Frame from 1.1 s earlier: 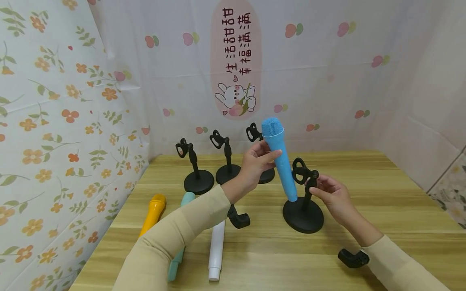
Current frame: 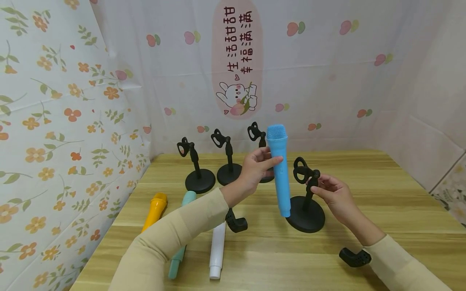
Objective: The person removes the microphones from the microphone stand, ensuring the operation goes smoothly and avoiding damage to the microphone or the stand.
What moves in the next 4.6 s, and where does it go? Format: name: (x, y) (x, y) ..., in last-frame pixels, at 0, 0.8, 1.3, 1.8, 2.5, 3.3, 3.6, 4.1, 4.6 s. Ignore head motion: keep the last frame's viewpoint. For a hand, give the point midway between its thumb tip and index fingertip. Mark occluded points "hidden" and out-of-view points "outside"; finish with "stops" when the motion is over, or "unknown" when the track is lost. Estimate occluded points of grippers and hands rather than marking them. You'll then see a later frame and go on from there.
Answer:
blue microphone: (280, 170) (277, 181) (274, 188) (271, 198) (268, 211) (267, 221) (267, 223) (266, 226) (265, 229)
black microphone stand: (308, 200) (308, 200) (309, 195) (310, 189) (311, 175) (309, 164) (310, 161) (308, 158) (308, 157)
left hand: (282, 153) (279, 162) (276, 167) (274, 176) (271, 188) (270, 198) (270, 200) (269, 204) (268, 207)
right hand: (315, 183) (315, 183) (318, 179) (320, 172) (320, 157) (317, 144) (317, 141) (316, 138) (315, 137)

